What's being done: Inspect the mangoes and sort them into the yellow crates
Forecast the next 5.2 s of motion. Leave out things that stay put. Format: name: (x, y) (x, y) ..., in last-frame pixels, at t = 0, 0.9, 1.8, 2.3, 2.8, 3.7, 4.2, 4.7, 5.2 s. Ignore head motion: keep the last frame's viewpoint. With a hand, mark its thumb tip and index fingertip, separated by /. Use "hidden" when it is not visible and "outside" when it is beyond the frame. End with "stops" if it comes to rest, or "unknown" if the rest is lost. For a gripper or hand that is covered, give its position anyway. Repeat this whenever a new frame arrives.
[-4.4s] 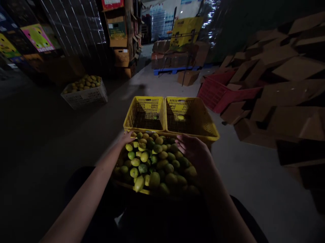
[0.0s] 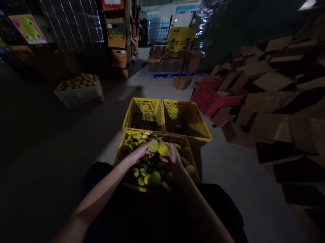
small yellow-green mango: (153, 145) (150, 139) (148, 137) (152, 141) (150, 143) (149, 143) (149, 143) (149, 140) (151, 138)
long yellow mango: (163, 148) (163, 139) (159, 139) (163, 143) (161, 144) (160, 145) (160, 145) (163, 142) (163, 140)
left hand: (155, 140)/(156, 151) (154, 146)/(151, 135) (147, 138)/(147, 134) (149, 140)/(150, 138) (149, 141)/(149, 140) (147, 137)/(150, 145) (148, 137)/(152, 145) (152, 146)/(148, 135) (150, 143)/(148, 134)
right hand: (165, 142)/(165, 148) (159, 147)/(168, 134) (164, 141)/(163, 138) (168, 139)/(164, 139) (165, 138)/(160, 139) (164, 136)/(154, 143) (161, 136)/(155, 143) (156, 146)/(166, 137) (160, 146)/(167, 136)

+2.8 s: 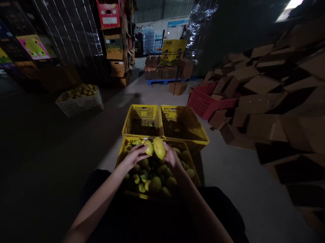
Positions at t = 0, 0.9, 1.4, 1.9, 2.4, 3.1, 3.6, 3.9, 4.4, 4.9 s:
small yellow-green mango: (149, 148) (147, 148) (147, 148) (147, 145) (149, 144) (145, 147) (146, 152) (144, 152) (144, 148) (144, 145)
long yellow mango: (159, 148) (158, 149) (158, 150) (161, 146) (160, 145) (156, 148) (156, 153) (155, 156) (155, 150) (158, 148)
left hand: (148, 146)/(148, 145) (145, 142)/(149, 150) (146, 143)/(150, 150) (150, 151)/(146, 140) (148, 148)/(146, 139) (143, 143)/(145, 142) (145, 144)/(149, 150) (143, 144)/(148, 155) (149, 153)/(145, 145) (149, 150)/(145, 140)
right hand: (163, 143)/(158, 143) (161, 141)/(152, 148) (159, 141)/(154, 148) (154, 151)/(164, 142) (158, 150)/(165, 141) (160, 147)/(160, 144) (154, 147)/(152, 152) (153, 148)/(151, 155) (150, 156)/(157, 146) (152, 152)/(161, 145)

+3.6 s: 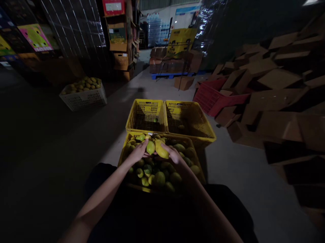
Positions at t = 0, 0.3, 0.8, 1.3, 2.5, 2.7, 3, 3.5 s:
small yellow-green mango: (150, 147) (148, 148) (148, 143) (149, 140) (147, 139) (148, 140) (148, 142) (150, 142)
long yellow mango: (161, 149) (160, 152) (161, 145) (163, 144) (168, 144) (170, 146) (173, 149) (174, 147)
left hand: (150, 139)/(153, 145) (148, 139)/(152, 150) (154, 149)/(150, 140) (154, 146)/(150, 135) (144, 135)/(151, 134) (145, 137)/(151, 136) (145, 138)/(152, 137) (147, 135)/(153, 135)
right hand: (159, 143)/(157, 147) (158, 144)/(156, 150) (155, 151)/(162, 141) (157, 148)/(167, 140) (172, 139)/(165, 138) (173, 139)/(166, 140) (176, 144)/(172, 141) (179, 140)/(172, 137)

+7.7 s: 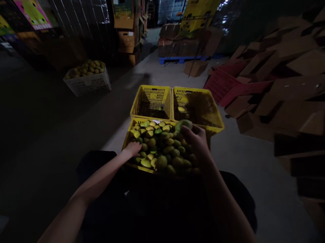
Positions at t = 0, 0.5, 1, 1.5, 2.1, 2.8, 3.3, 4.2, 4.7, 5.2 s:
large green mango: (183, 126) (201, 126) (204, 129) (199, 129) (175, 129) (174, 126) (177, 124) (174, 127) stops
plump yellow mango: (161, 162) (161, 162) (161, 162) (162, 161) (154, 128) (157, 125) (162, 125) (160, 123) (161, 122) (156, 125)
left hand: (144, 156)/(142, 150) (154, 172)/(151, 164) (155, 170)/(154, 158) (161, 171)/(166, 157) (148, 115)/(159, 125) (154, 115)/(162, 124) (157, 119)/(162, 127) (162, 128)/(160, 120) (160, 127)/(158, 124) (155, 119)/(160, 122)
right hand: (179, 126)/(181, 130) (201, 123)/(203, 134) (204, 126)/(205, 135) (199, 126)/(200, 134) (173, 129)/(176, 135) (171, 126)/(173, 131) (180, 122)/(176, 130) (167, 133)/(173, 120) (167, 134)/(172, 121) (166, 134)/(171, 123)

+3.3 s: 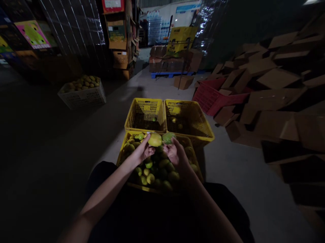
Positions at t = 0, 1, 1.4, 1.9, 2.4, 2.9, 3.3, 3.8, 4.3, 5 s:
large green mango: (169, 138) (166, 141) (165, 142) (164, 143) (155, 148) (154, 150) (153, 152) (150, 138) (150, 138) (153, 140)
plump yellow mango: (154, 140) (152, 138) (153, 138) (149, 140) (147, 143) (155, 147) (158, 144) (166, 137) (164, 140) (164, 142)
left hand: (150, 133)/(155, 142) (154, 143)/(152, 135) (153, 142)/(150, 139) (148, 133)/(153, 136) (144, 135)/(152, 139) (155, 141)/(161, 147) (151, 140)/(158, 146) (156, 141)/(153, 136) (156, 146)/(152, 132) (150, 133)/(154, 142)
right hand: (171, 137)/(168, 144) (160, 148)/(164, 134) (160, 149)/(164, 135) (159, 149)/(163, 137) (155, 144)/(153, 143) (151, 149)/(157, 152) (159, 140)/(159, 147) (168, 137)/(165, 137) (160, 144)/(167, 133) (168, 135)/(163, 142)

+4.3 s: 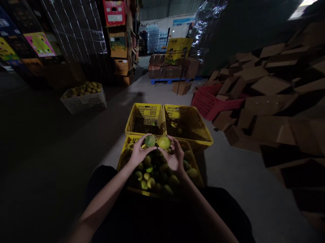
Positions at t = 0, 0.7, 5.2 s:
left hand: (157, 149)/(153, 135) (150, 137)/(155, 145) unknown
right hand: (160, 148)/(167, 137) (167, 139)/(163, 145) unknown

